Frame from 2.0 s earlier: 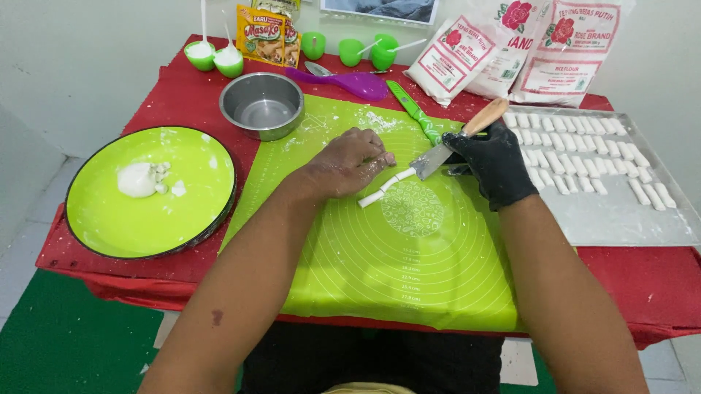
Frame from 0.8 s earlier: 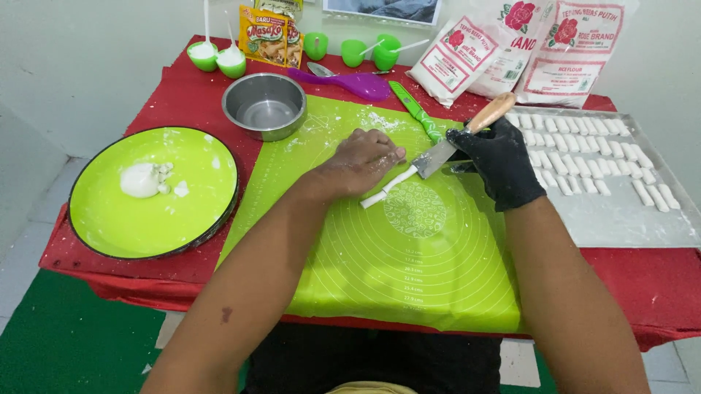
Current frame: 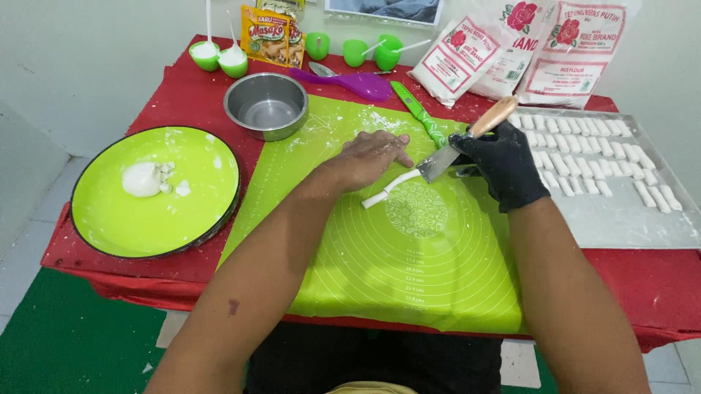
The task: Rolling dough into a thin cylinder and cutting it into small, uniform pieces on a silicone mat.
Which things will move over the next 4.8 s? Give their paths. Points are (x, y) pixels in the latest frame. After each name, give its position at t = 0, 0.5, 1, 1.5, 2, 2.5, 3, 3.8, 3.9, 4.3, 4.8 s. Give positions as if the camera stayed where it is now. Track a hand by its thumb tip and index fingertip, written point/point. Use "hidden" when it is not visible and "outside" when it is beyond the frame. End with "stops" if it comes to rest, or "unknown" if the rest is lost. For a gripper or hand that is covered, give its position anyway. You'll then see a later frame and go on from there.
metal scraper with wooden handle: (467, 139) (465, 134) (468, 135) (456, 142) (452, 141) (450, 142) (446, 143) (445, 142) (448, 142) (451, 132) (435, 138)
left hand: (404, 133)/(415, 166) (408, 138)/(415, 166) (413, 126)/(417, 168) (409, 123)/(420, 165) (404, 126)/(413, 162) (395, 118)/(407, 147) (397, 120)/(407, 148) (395, 121)/(398, 144) (386, 120)/(393, 138) (389, 124)/(388, 143) (388, 125)/(390, 145)
right hand: (445, 139)/(464, 132) (445, 133)/(464, 125) (448, 132)/(469, 125) (435, 142)/(448, 138) (432, 143)/(446, 139) (430, 141)/(441, 140) (429, 139)/(437, 139) (427, 140)/(434, 143) (430, 140)/(438, 140) (433, 137)/(453, 135) (424, 146)/(437, 138)

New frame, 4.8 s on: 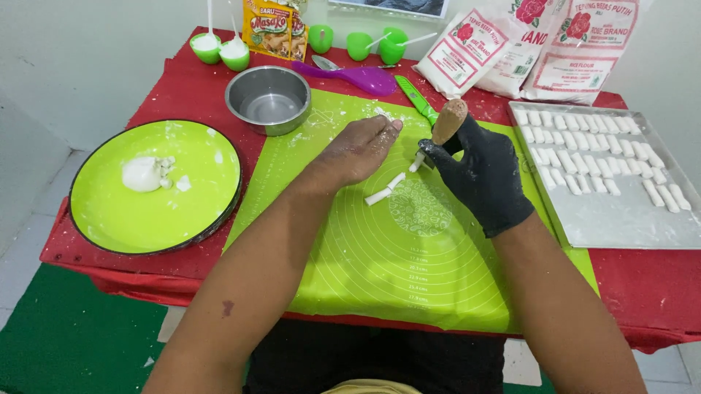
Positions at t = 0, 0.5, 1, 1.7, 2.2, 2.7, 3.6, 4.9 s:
metal scraper with wooden handle: (440, 135) (464, 129) (480, 117) (492, 136) (513, 178) (675, 219) (650, 202) (644, 203)
small white dough piece: (416, 162) (418, 161) (425, 136) (431, 139) (490, 160) (558, 172) (643, 188) (619, 184)
left hand: (393, 121)/(394, 142) (395, 120)/(395, 138) (424, 161)/(417, 126) (428, 158)/(427, 135) (438, 174)/(439, 136) (420, 150)/(425, 123) stops
right hand: (429, 142)/(442, 135) (448, 128)/(459, 126) (465, 110)/(470, 111) (510, 141)/(504, 124) (517, 197)/(505, 170) (676, 242)/(676, 211) (651, 219)/(650, 187) (650, 226)/(632, 189)

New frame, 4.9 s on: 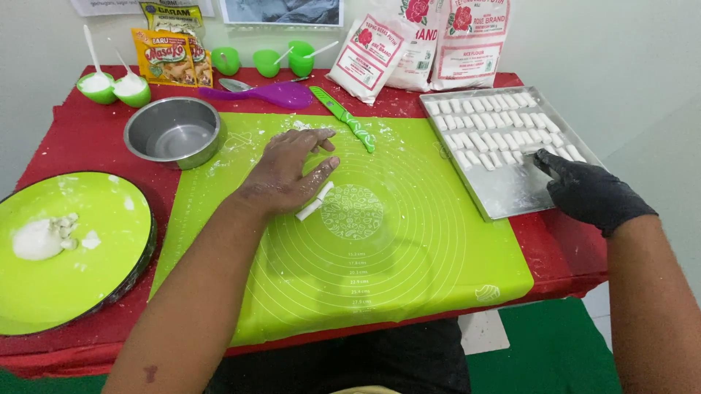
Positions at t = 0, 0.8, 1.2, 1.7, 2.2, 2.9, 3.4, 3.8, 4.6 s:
metal scraper with wooden handle: (548, 167) (550, 177) (556, 182) (366, 167) (343, 151) (373, 131) (360, 143) (359, 140) (353, 147)
left hand: (333, 162)/(335, 135) (332, 161)/(334, 134) (331, 161)/(333, 134) (311, 143)/(315, 133) (323, 162)/(327, 160) (312, 149)/(317, 150) (305, 157)/(313, 158) (312, 150)/(324, 157) (307, 135)/(326, 146)
right hand: (556, 187)/(536, 157) (564, 196)/(534, 165) (571, 199)/(550, 179) (382, 174)/(367, 158) (347, 140)/(331, 136) (354, 139)/(359, 140) (340, 152)/(348, 159) (344, 146)/(349, 152) (336, 162)/(342, 164)

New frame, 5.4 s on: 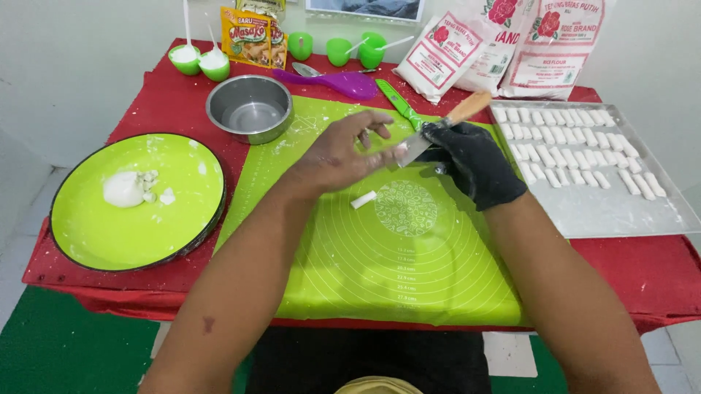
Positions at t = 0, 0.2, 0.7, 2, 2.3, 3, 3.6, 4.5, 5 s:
metal scraper with wooden handle: (440, 128) (445, 123) (472, 155) (643, 191) (637, 187) (626, 186) (628, 193) (663, 183) (426, 173)
small white dough piece: (399, 150) (397, 143) (408, 153) (630, 173) (627, 173) (617, 176) stops
left hand: (398, 150)/(391, 122) (399, 165)/(397, 133) (407, 175)/(413, 150) (398, 156)/(404, 128) (397, 157)/(403, 130) (397, 156)/(404, 128) (397, 156)/(403, 124) (391, 144)/(395, 114) (359, 138)/(366, 131)
right hand: (420, 125)/(423, 132) (422, 122)/(426, 123) (503, 160)/(485, 141) (649, 209)/(645, 178) (646, 203)/(631, 174) (636, 209)/(622, 178) (650, 222)/(621, 183) (688, 209)/(671, 178) (442, 174)/(431, 165)

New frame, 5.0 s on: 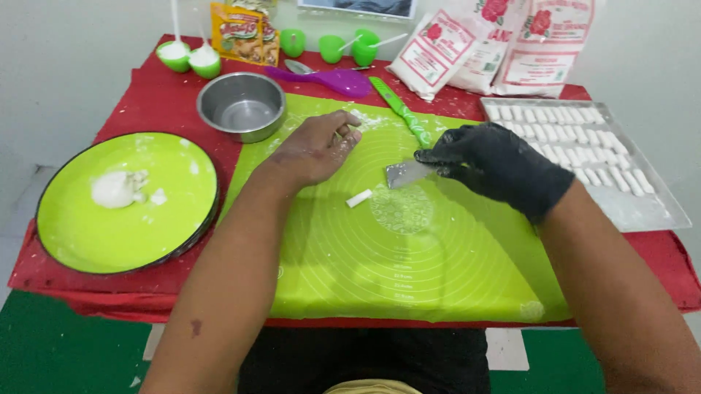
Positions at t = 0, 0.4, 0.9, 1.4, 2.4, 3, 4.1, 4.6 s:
metal scraper with wooden handle: (419, 170) (396, 178) (393, 177) (407, 161) (401, 171) outside (550, 203) (549, 205)
small white dough piece: (359, 198) (359, 198) (359, 198) (356, 194) (372, 169) (694, 180) (546, 185) (545, 186)
left hand: (352, 135)/(359, 127) (345, 140)/(349, 135) (359, 136)/(361, 143) (366, 131)/(366, 155) (344, 97)/(359, 117) (367, 126)/(354, 145) (366, 130)/(356, 128) (366, 131)/(356, 127)
right hand: (435, 170)/(424, 162) (401, 175)/(393, 169) (401, 177)/(392, 171) (417, 162)/(404, 151) (406, 176)/(393, 157) outside (572, 228)/(548, 192) (569, 231)/(545, 193)

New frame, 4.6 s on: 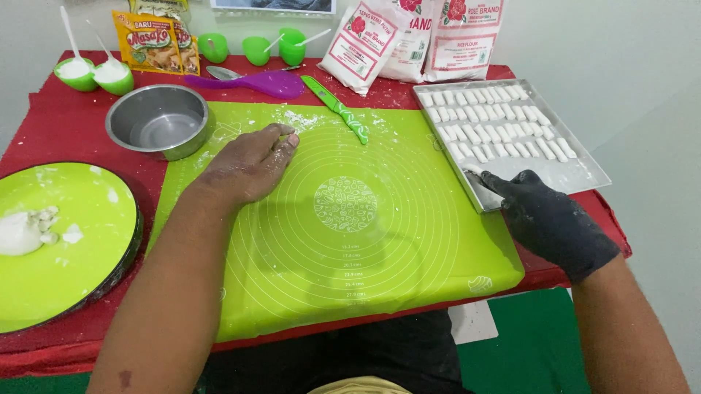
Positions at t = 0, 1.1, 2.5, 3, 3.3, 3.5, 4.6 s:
metal scraper with wooden handle: (485, 185) (524, 181) (513, 141) (323, 171) (311, 163) (317, 164) (318, 168)
left hand: (295, 135)/(288, 132) (294, 137)/(286, 131) (296, 137)/(286, 133) (253, 108)/(261, 96) (203, 71)/(215, 46) (143, 38)/(163, 1) (54, 242)/(11, 205)
right hand: (505, 207)/(481, 174) (536, 193)/(530, 176) (538, 146)/(522, 139) (336, 177)/(326, 157) (329, 176)/(316, 154) (335, 176)/(322, 148) (323, 180)/(308, 154)

